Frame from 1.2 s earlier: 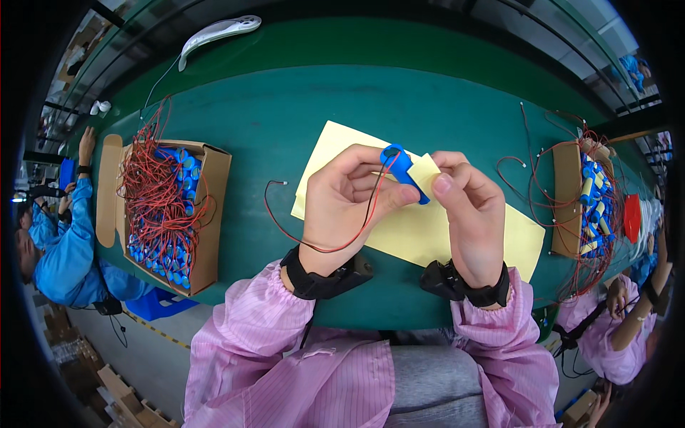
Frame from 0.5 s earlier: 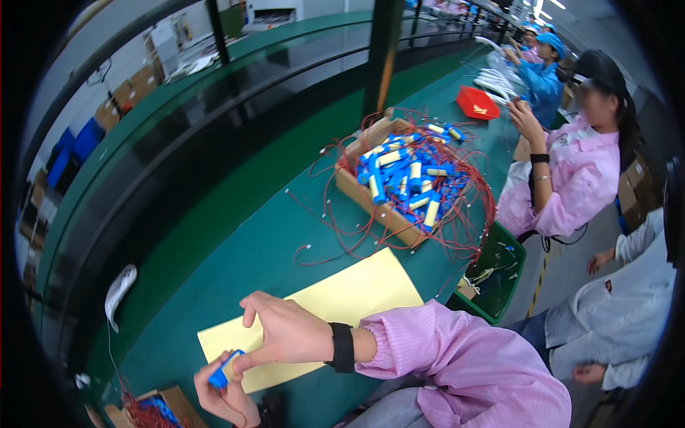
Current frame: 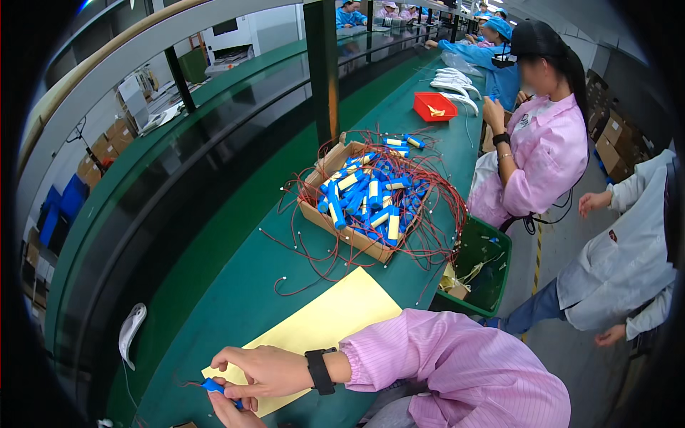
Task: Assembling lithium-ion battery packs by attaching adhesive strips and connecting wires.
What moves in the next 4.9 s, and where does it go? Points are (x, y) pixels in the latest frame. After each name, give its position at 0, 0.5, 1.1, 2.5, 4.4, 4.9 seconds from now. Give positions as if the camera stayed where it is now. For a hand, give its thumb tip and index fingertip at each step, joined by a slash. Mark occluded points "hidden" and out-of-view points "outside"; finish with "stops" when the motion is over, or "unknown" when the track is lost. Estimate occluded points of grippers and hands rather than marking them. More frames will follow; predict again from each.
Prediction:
blue battery pack with wires: (222, 392) (241, 394) (250, 377) (226, 397) (248, 404) (246, 412)
blue battery pack with wires: hidden hidden hidden hidden (317, 183) (323, 116)
left hand: (211, 388)/(221, 373) (226, 390)/(224, 370) (257, 386)/(253, 371) (200, 394)/(223, 390) (248, 398)/(251, 389) (245, 404)/(251, 400)
right hand: (229, 393)/(225, 369) (228, 390)/(231, 382) (230, 385)/(236, 378) (352, 202)/(335, 202) (318, 152)/(309, 146) (311, 43)/(275, 41)

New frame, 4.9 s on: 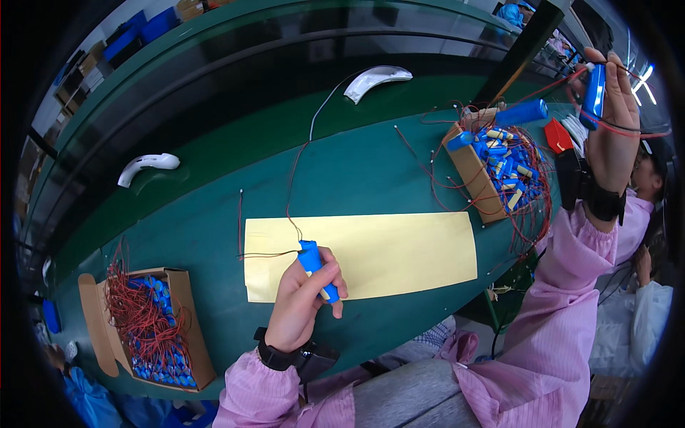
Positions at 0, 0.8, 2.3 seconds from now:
blue battery pack with wires: (319, 274) (333, 285) (292, 262)
blue battery pack with wires: (593, 96) (429, 95) (322, 264)
blue battery pack with wires: (521, 112) (343, 305) (311, 250)
left hand: (330, 263)/(334, 262) (342, 273)/(363, 264) (334, 265)/(330, 248)
right hand: (615, 73)/(597, 50) (440, 33)/(403, 25) (312, 241)/(323, 164)

